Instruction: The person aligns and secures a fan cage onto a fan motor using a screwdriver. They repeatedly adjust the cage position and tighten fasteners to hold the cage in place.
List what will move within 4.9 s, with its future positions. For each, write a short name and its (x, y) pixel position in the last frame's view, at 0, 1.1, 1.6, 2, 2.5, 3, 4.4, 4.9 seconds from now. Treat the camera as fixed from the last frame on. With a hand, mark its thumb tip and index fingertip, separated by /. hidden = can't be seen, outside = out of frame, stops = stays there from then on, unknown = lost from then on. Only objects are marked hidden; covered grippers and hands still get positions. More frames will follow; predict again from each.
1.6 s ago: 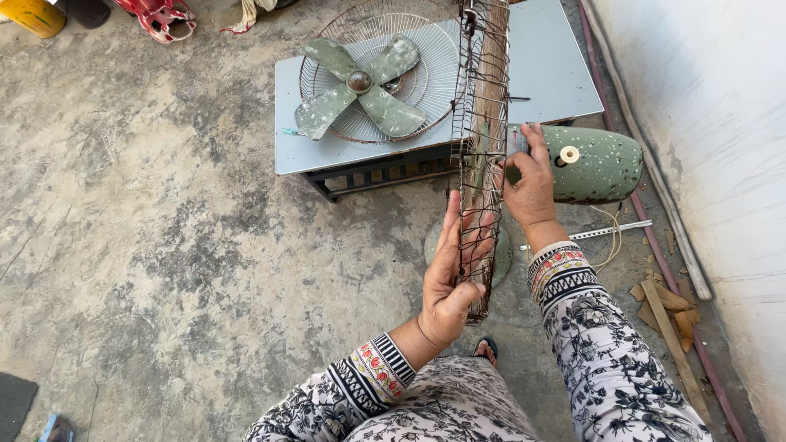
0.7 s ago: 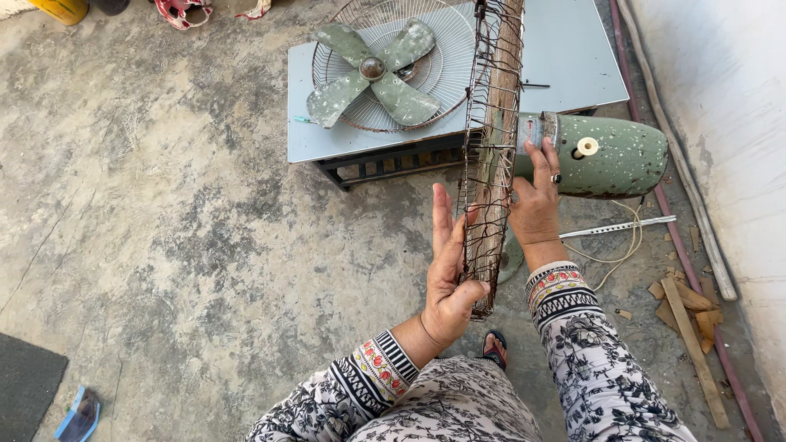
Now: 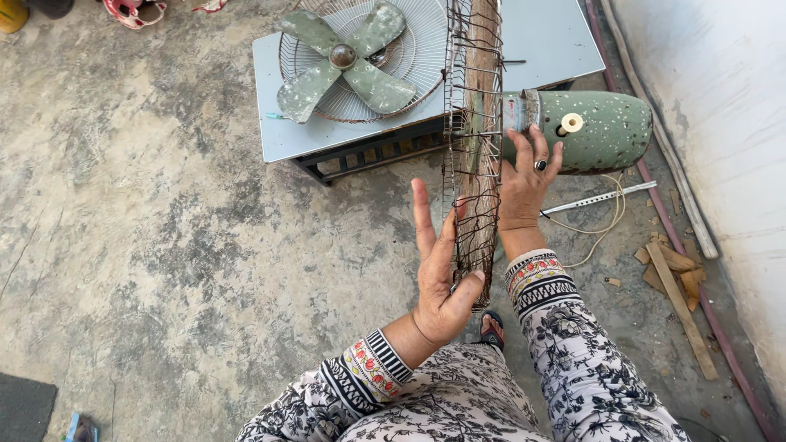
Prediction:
left hand: (474, 274)/(463, 200) (466, 210)/(404, 131) (465, 206)/(446, 149) (464, 209)/(449, 151) (467, 209)/(453, 152) stops

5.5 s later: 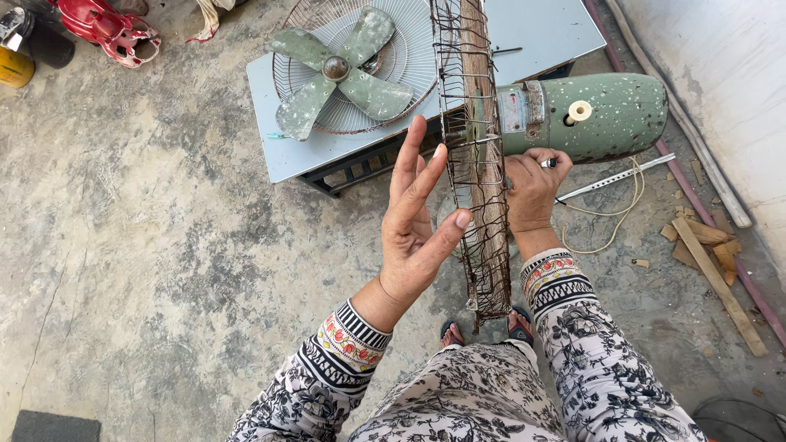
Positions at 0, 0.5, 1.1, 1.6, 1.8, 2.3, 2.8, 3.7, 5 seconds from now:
right hand: (495, 169)/(501, 165) (500, 168)/(504, 160) (505, 164)/(503, 163) (503, 164)/(504, 163) (502, 165)/(504, 164) (499, 165)/(504, 165) (501, 166)/(504, 168) (501, 164)/(495, 162) (509, 133)/(516, 133)

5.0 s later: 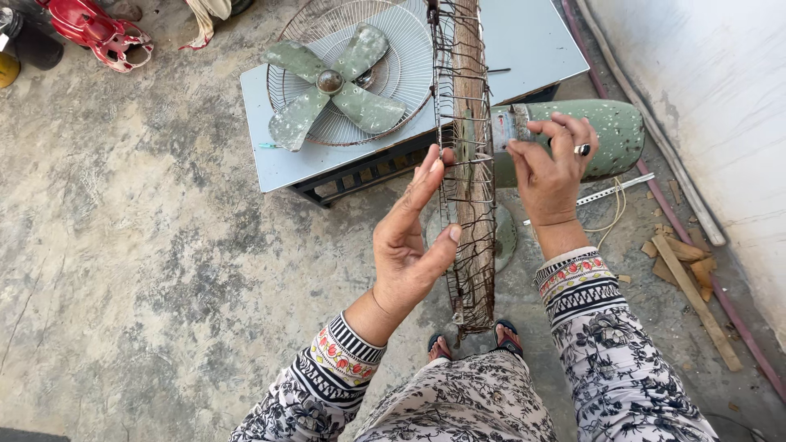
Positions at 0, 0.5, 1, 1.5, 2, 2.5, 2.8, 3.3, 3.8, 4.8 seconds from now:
rusty wire rear fan cage: (465, 153) (499, 140) (524, 121) (525, 82) (519, 70) (503, 74) (490, 86) (480, 101) (504, 60) (506, 53)
left hand: (455, 230)/(442, 170) (465, 228)/(456, 173) (510, 167)/(460, 137) (487, 144)/(460, 134) (495, 122)/(463, 125) (476, 132)/(451, 144) (465, 155)/(440, 158) (479, 145)/(428, 187) (455, 66)/(432, 87) (463, 69)/(458, 91)
right hand: (508, 148)/(515, 149) (530, 122)/(534, 118) (516, 122)/(519, 117) (515, 118)/(514, 114) (510, 122)/(507, 117) (511, 120)/(507, 115) (511, 121)/(506, 118) (512, 137)/(503, 135) stops

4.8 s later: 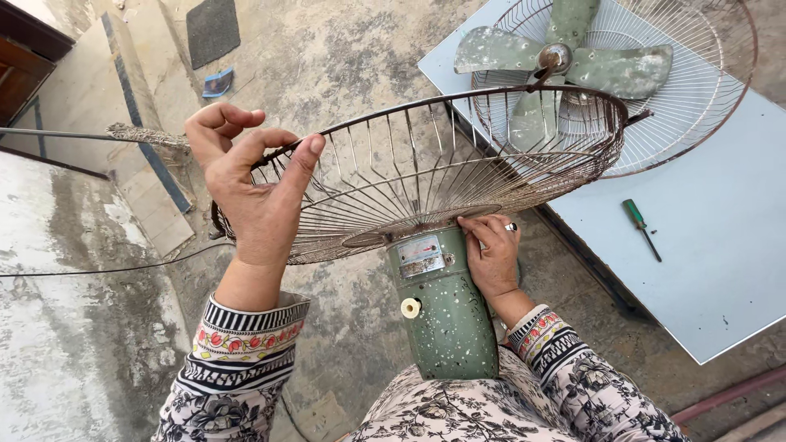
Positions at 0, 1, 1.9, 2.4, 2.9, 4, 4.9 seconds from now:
rusty wire rear fan cage: (424, 174) (405, 180) (391, 186) (392, 186) (390, 190) (400, 185) (433, 161)
left hand: (320, 141)/(297, 150) (333, 147)/(309, 156) (341, 150)/(314, 154) (348, 140)/(326, 149) (358, 143)/(332, 152) (352, 141)/(337, 145) (389, 177)/(311, 140)

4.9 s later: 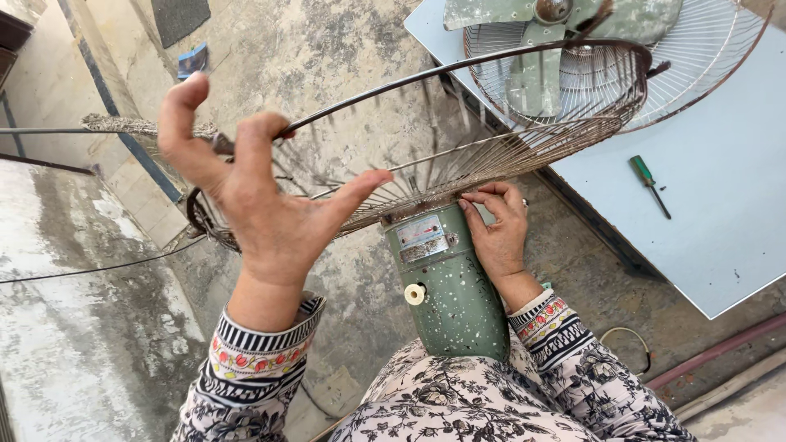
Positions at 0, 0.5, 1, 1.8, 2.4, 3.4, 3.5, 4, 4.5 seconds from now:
rusty wire rear fan cage: (424, 147) (431, 145) (431, 156) (443, 144) (422, 149) (417, 140) (417, 140) (410, 141) (405, 144)
left hand: (376, 169)/(285, 133) (370, 179)/(277, 142) (400, 182)/(306, 145) (383, 158)/(301, 136) (380, 155)/(305, 130) (345, 141)/(276, 127) (345, 145)/(280, 127) stops
right hand: (463, 203)/(467, 195) (465, 202)/(467, 194) (464, 204)/(467, 194) (493, 199)/(494, 199) (489, 199)/(490, 199) (489, 197)/(491, 197) (490, 196)/(493, 194) (475, 198)/(478, 190) (462, 202)/(463, 193)

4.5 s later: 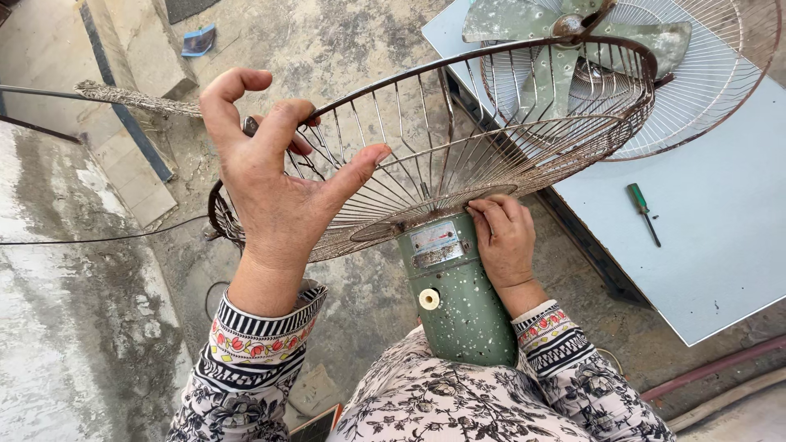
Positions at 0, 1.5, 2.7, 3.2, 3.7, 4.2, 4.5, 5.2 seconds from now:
rusty wire rear fan cage: (436, 150) (435, 153) (434, 152) (417, 141) (412, 135) (387, 142) (358, 139) (346, 139)
left hand: (378, 148)/(313, 123) (384, 154)/(314, 129) (379, 158)/(311, 122) (382, 144)/(314, 98) (356, 146)/(301, 88) (341, 149)/(291, 112) (344, 173)/(304, 108) (685, 280)/(716, 227)
right hand: (472, 211)/(475, 202) (462, 210)/(470, 210) (469, 209)/(478, 207) (511, 213)/(516, 209) (668, 279)/(670, 285) (675, 240)/(680, 243) (655, 232)/(659, 232) (647, 236)/(661, 230)

